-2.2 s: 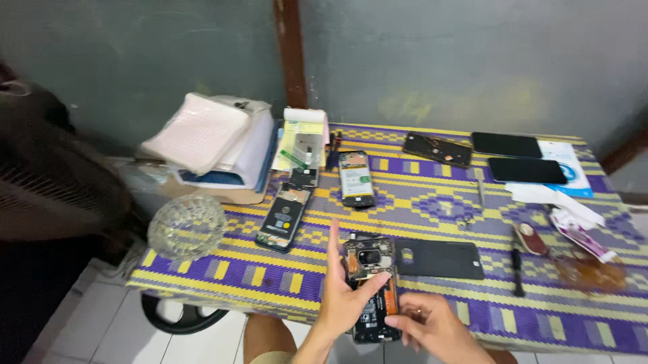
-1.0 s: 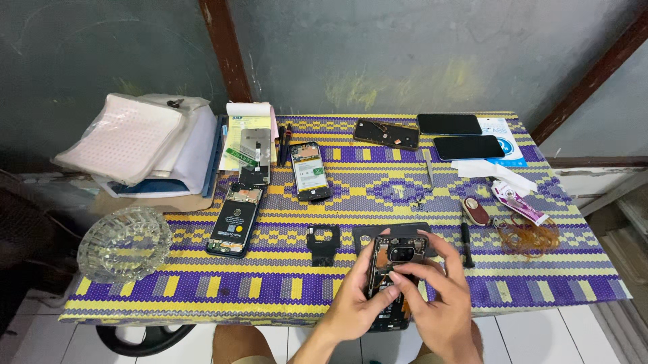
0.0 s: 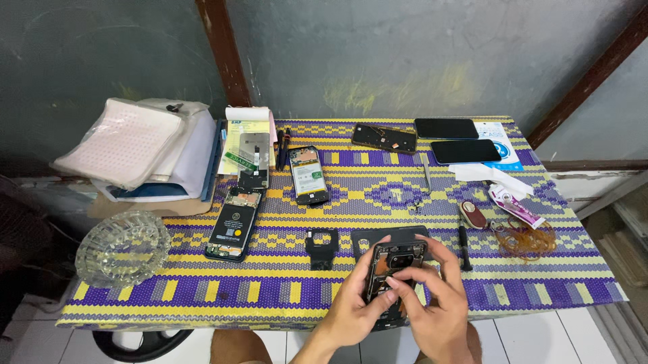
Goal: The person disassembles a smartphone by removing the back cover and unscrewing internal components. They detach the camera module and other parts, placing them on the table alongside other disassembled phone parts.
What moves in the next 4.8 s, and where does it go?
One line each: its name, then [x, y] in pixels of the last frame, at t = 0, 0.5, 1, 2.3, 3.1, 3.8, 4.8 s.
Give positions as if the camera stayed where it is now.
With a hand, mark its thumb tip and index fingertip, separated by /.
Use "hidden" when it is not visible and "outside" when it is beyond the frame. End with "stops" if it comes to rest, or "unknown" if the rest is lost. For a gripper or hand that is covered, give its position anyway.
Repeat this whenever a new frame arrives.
left hand: [396, 292]/[389, 243] [397, 291]/[386, 241] [395, 289]/[383, 239] [392, 287]/[383, 239] [396, 289]/[386, 241] [386, 285]/[367, 232] [387, 276]/[382, 263]
right hand: [398, 282]/[397, 281] [394, 286]/[396, 282] [392, 288]/[394, 278] [389, 288]/[393, 278] [389, 285]/[391, 283] [380, 298]/[378, 277] [416, 294]/[449, 277]

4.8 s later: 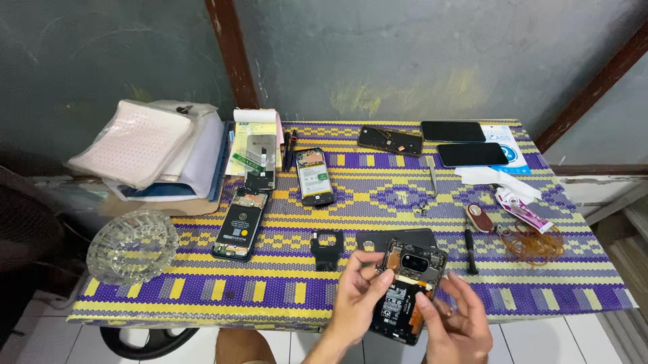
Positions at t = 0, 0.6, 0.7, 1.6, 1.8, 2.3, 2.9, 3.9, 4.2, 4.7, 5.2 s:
left hand: [392, 280]/[386, 266] [386, 275]/[382, 256] [388, 274]/[383, 255] [388, 275]/[385, 255] [388, 275]/[385, 255] [388, 275]/[384, 254] [388, 273]/[385, 252] [388, 275]/[384, 253] stops

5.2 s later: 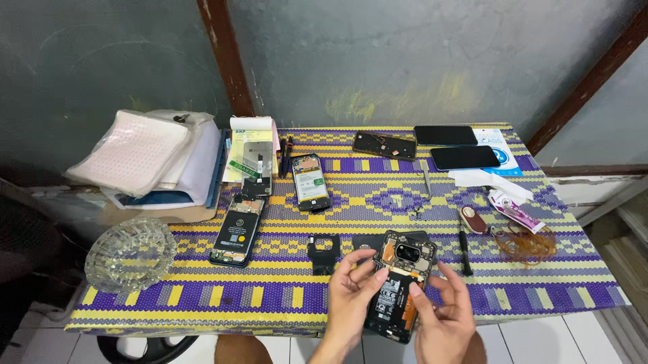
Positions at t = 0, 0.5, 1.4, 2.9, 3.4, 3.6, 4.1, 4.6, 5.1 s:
opened black smartphone chassis: [399, 285] [392, 280] stops
black phone battery with orange tab: [394, 298] [388, 293] [386, 291] stops
left hand: [388, 278]/[376, 257] [381, 279]/[368, 259] [384, 292]/[365, 261] [389, 293]/[382, 265] [386, 296]/[370, 263] [387, 296]/[376, 266] [384, 289]/[367, 259] [389, 291]/[388, 267] [389, 293]/[389, 268]
right hand: [415, 290]/[444, 271] [406, 289]/[430, 266] [408, 294]/[426, 263] [412, 285]/[414, 275] [411, 282]/[412, 273] [411, 281]/[412, 276] [415, 290]/[420, 293] [405, 283]/[398, 274] [393, 284]/[391, 269]

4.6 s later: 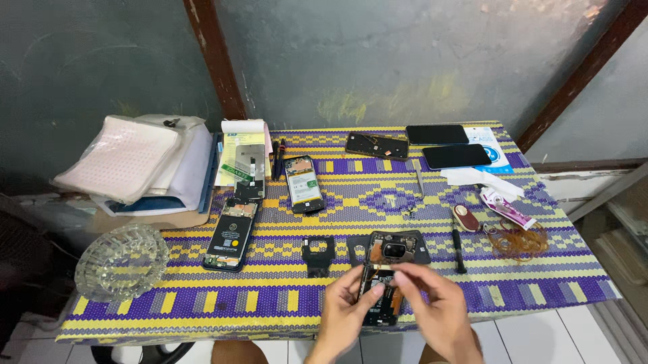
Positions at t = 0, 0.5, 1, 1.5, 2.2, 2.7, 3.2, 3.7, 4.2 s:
opened black smartphone chassis: [385, 279] [383, 277] [384, 279] [374, 274] [372, 276] [371, 275] [359, 277] [347, 272] [350, 272]
black phone battery with orange tab: [382, 290] [380, 288] [381, 291] [376, 286] [373, 288] [373, 287] [361, 288] [350, 284] [354, 283]
thin metal pry tool: [418, 178] [418, 178] [418, 178] [418, 178] [418, 178] [418, 178] [418, 178] [418, 171] [441, 159]
left hand: [384, 291]/[382, 267] [384, 293]/[383, 268] [386, 294]/[383, 267] [368, 284]/[348, 260] [378, 289]/[373, 266] [377, 289]/[371, 260] [368, 290]/[358, 263] [347, 284]/[329, 265] [355, 286]/[349, 256]
right hand: [399, 283]/[393, 274] [387, 284]/[385, 270] [387, 277]/[386, 274] [387, 290]/[386, 272] [403, 277]/[394, 270] [402, 286]/[388, 271] [378, 272]/[374, 267] [414, 189]/[426, 190] [440, 173]/[439, 173]

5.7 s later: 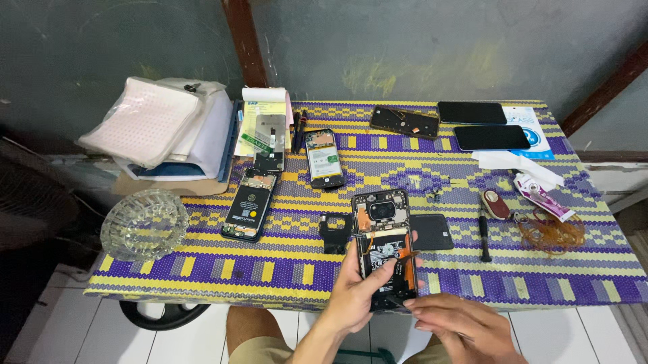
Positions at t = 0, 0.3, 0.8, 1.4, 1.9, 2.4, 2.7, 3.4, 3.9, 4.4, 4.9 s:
opened black smartphone chassis: [386, 250] [384, 250] [375, 246] [376, 250] [377, 256] [359, 251] [358, 253] [362, 249] [346, 250] [279, 258] [280, 260]
black phone battery with orange tab: [389, 261] [387, 261] [379, 255] [381, 261] [383, 267] [365, 261] [362, 262] [372, 261] [381, 251] [410, 216] [403, 246]
thin metal pry tool: [407, 306] [399, 305] [395, 308] [397, 310] [395, 315] [443, 207] [463, 163] [470, 169] stops
left hand: [393, 268]/[392, 237] [390, 263]/[387, 234] [384, 257]/[381, 230] [384, 258]/[388, 232] [361, 260]/[396, 238] [345, 255]/[364, 226] [340, 255]/[358, 231] [361, 266]/[367, 238] [344, 260]/[351, 239] [288, 262]/[279, 241] [295, 268]/[273, 233]
right hand: [428, 326]/[412, 323] [412, 327]/[398, 314] [405, 345]/[394, 333] [404, 351]/[392, 329] [403, 341]/[393, 333] [528, 236]/[518, 235] [465, 177]/[460, 165] [380, 259]/[389, 264] [385, 240]/[386, 251] [427, 220]/[418, 219] [419, 246]/[412, 248]

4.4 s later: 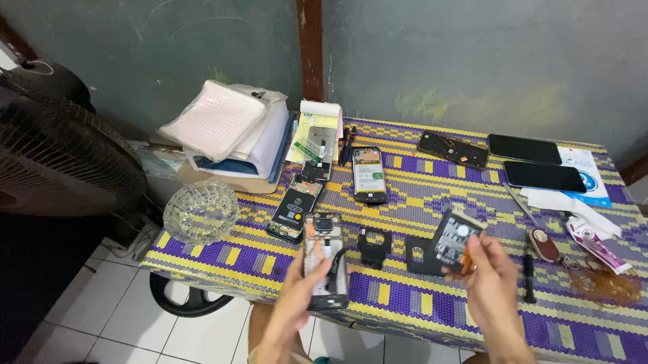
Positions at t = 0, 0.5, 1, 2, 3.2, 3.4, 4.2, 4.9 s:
opened black smartphone chassis: [325, 260] [323, 262] [341, 249] stops
black phone battery with orange tab: [455, 241] [442, 270] [461, 282] [447, 286] [425, 298] [428, 299] [438, 307] [424, 302]
left hand: [331, 266]/[322, 245] [334, 273]/[316, 237] [350, 259]/[326, 220] [359, 249]/[346, 224] [417, 278]/[424, 270] [422, 279]/[422, 266] [432, 285]/[427, 269] [434, 286]/[433, 265]
right hand: [472, 247]/[463, 245] [460, 273]/[451, 274] [476, 283]/[477, 285] [456, 297]/[456, 294] [434, 308]/[437, 306] [433, 309]/[442, 309] [439, 315]/[448, 324] [431, 313]/[433, 299]

